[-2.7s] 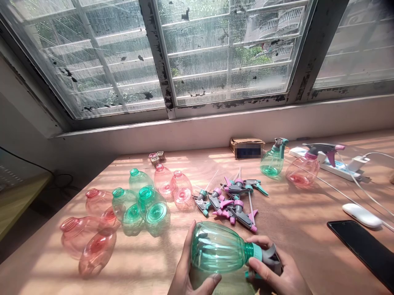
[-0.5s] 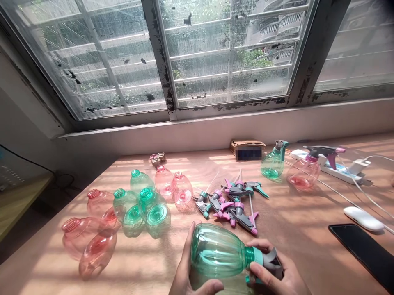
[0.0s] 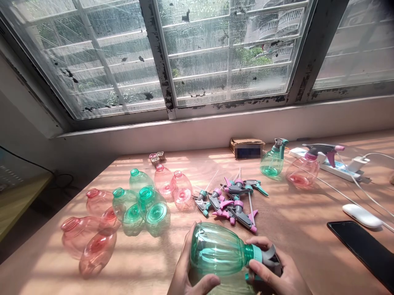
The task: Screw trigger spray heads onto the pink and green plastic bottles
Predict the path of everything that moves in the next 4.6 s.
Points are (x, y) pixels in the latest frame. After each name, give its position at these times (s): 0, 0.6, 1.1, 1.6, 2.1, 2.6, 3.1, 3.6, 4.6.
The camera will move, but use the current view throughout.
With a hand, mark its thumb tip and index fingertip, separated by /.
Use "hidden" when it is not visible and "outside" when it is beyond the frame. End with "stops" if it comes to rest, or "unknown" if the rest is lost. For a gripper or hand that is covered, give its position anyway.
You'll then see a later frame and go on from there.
left hand: (210, 275)/(197, 226) (210, 273)/(195, 225) (213, 273)/(196, 224) (213, 275)/(196, 227) (213, 285)/(196, 227) (218, 283)/(194, 225) (218, 282)/(196, 225) (216, 279)/(196, 225) (214, 277)/(196, 225)

